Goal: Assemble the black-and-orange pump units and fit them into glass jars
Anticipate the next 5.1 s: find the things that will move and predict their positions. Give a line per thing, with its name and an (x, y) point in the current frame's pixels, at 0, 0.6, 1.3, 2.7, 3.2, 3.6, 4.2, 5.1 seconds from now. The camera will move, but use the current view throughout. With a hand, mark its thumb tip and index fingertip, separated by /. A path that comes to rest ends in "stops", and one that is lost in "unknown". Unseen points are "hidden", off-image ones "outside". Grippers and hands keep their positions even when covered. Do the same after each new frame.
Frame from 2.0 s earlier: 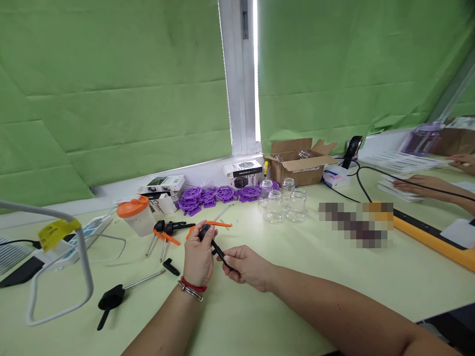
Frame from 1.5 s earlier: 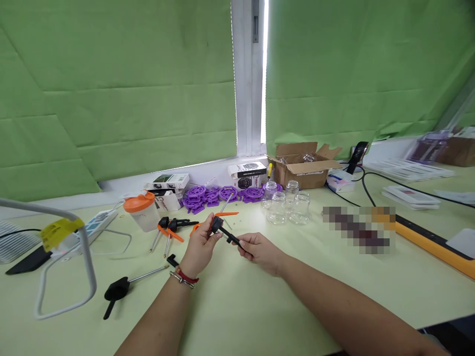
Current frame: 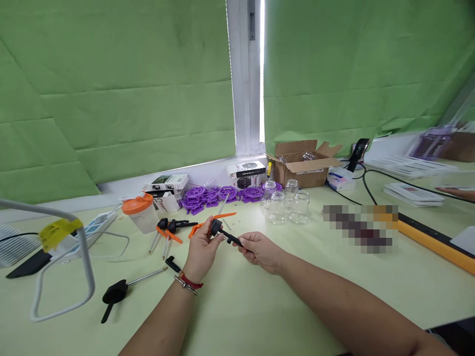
left hand: (224, 234)/(215, 215) (224, 236)/(214, 213) (223, 235)/(213, 214) (225, 236)/(215, 215) (240, 247)/(221, 215) (242, 251)/(219, 216) (247, 258)/(220, 215) (248, 260)/(220, 217)

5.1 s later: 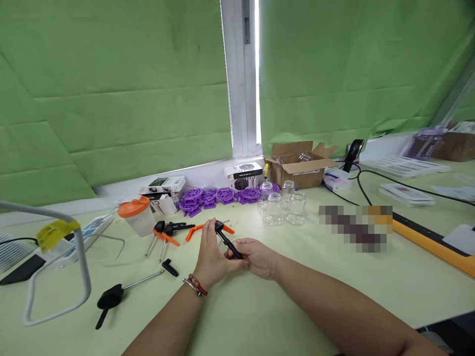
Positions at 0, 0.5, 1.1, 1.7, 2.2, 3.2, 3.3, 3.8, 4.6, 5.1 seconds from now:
black pump unit with orange lever: (219, 227) (219, 227) (229, 234) (230, 236) (230, 234) (227, 240) (228, 241) (226, 236) (219, 232) (211, 237)
left hand: (245, 261)/(217, 219) (240, 259)/(218, 218) (241, 274)/(237, 227) (241, 277)/(236, 227) (240, 275)/(238, 229) (240, 271)/(232, 224) (241, 271)/(232, 223) (244, 269)/(228, 221) (235, 260)/(220, 217) (225, 251)/(207, 215)
right hand: (231, 245)/(231, 253) (230, 243)/(229, 257) (227, 243)/(235, 247) (229, 245)/(233, 246) (229, 246)/(233, 247) (227, 253)/(228, 245) (226, 252)/(227, 247) (226, 249)/(225, 247) (232, 249)/(231, 241) (244, 227)/(241, 222)

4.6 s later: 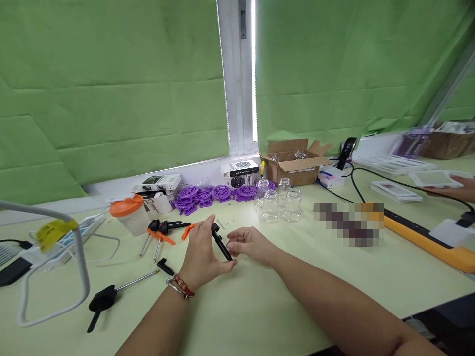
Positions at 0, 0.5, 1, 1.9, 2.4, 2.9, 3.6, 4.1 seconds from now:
black pump unit with orange lever: (215, 230) (207, 235) (218, 246) (222, 254) (225, 258) stops
left hand: (232, 258)/(216, 215) (221, 249)/(203, 214) (213, 245)/(217, 225) (215, 245)/(225, 236) (219, 251)/(229, 241) (219, 251)/(232, 239) (221, 254)/(231, 244) (219, 253)/(231, 244)
right hand: (229, 247)/(227, 239) (241, 225)/(238, 220) (235, 220)/(232, 224) (220, 240)/(215, 248) (224, 244)/(216, 257) (225, 250)/(218, 255) (224, 255)/(221, 255) (224, 257)/(222, 254)

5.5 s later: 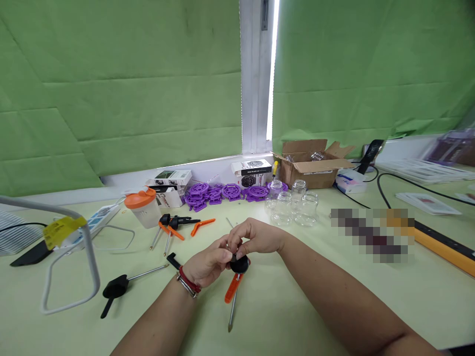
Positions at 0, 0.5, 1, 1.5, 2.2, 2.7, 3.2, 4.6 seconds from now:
black pump unit with orange lever: (239, 263) (239, 262) (236, 259) (231, 254) (229, 252) (229, 252) (226, 243) (203, 227)
left hand: (233, 255)/(246, 244) (232, 255)/(244, 245) (230, 251)/(241, 236) (222, 243)/(232, 232) (220, 242)/(231, 232) (221, 241)/(231, 231) (216, 235)/(225, 230) (203, 221)/(205, 222)
right hand: (239, 260)/(232, 255) (239, 258)/(229, 248) (242, 258)/(228, 242) (239, 247)/(226, 231) (236, 243)/(226, 232) (236, 249)/(226, 235) (233, 240)/(232, 232) (234, 224)/(233, 217)

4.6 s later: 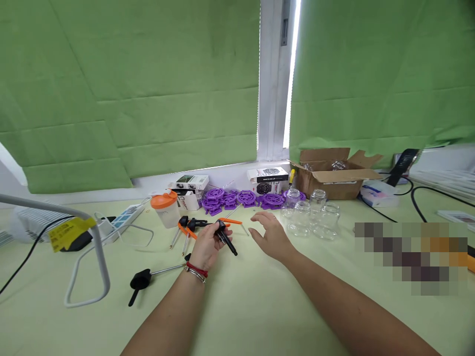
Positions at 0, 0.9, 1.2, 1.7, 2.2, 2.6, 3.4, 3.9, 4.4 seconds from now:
black pump unit with orange lever: (220, 229) (215, 220) (203, 221) (203, 225) (204, 227) stops
black pump head with metal tube: (141, 280) (141, 280) (141, 280) (141, 280) (141, 280) (141, 280) (138, 290) (234, 249) (231, 251)
orange plastic lever: (229, 222) (229, 222) (229, 222) (229, 222) (217, 237) (222, 265) (249, 269) (267, 239) (269, 239)
left hand: (220, 224)/(222, 225) (196, 215)/(202, 221) (201, 235)/(195, 231) (198, 244)/(197, 240) (197, 244)/(199, 240) (186, 236)/(185, 236) (149, 286)/(145, 288) (242, 253)/(239, 252) (240, 254)/(237, 251)
right hand: (250, 230)/(249, 222) (236, 224)/(231, 225) (223, 222)/(218, 221) (226, 229)/(219, 220) (239, 238)/(231, 223) (247, 262)/(237, 256) (266, 272)/(259, 272) (272, 247)/(268, 242) (274, 247)/(269, 241)

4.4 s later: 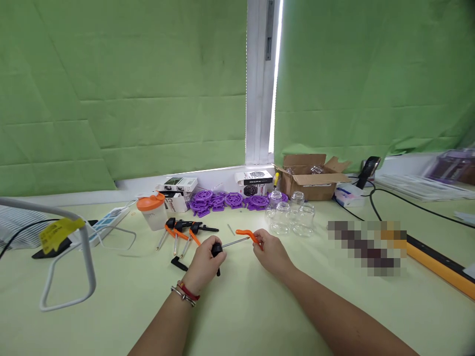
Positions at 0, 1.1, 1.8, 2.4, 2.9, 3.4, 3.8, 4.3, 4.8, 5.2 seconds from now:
black pump head with metal tube: (217, 250) (226, 256) (227, 260) (227, 259) (227, 256) (228, 252) (210, 236) (198, 231) (200, 232) (219, 249)
orange plastic lever: (248, 234) (235, 252) (233, 252) (233, 253) (232, 250) (235, 249) (215, 233) (199, 227) (191, 227) (207, 241)
small metal pin: (230, 228) (230, 228) (230, 228) (230, 228) (230, 228) (230, 228) (230, 228) (233, 229) (237, 230) (241, 230)
left hand: (225, 253)/(223, 250) (235, 260)/(229, 238) (238, 264)/(238, 238) (242, 270)/(240, 247) (235, 260)/(238, 247) (226, 254)/(231, 239) (208, 235)/(212, 224) (197, 229)/(194, 226) (203, 234)/(196, 230) (227, 260)/(219, 244)
right hand: (257, 245)/(253, 240) (243, 266)/(236, 248) (245, 263)/(232, 248) (245, 262)/(231, 246) (245, 262)/(231, 244) (244, 262)/(233, 243) (248, 256)/(239, 242) (235, 231)/(230, 231) (230, 234)/(226, 229) (241, 223)/(239, 212)

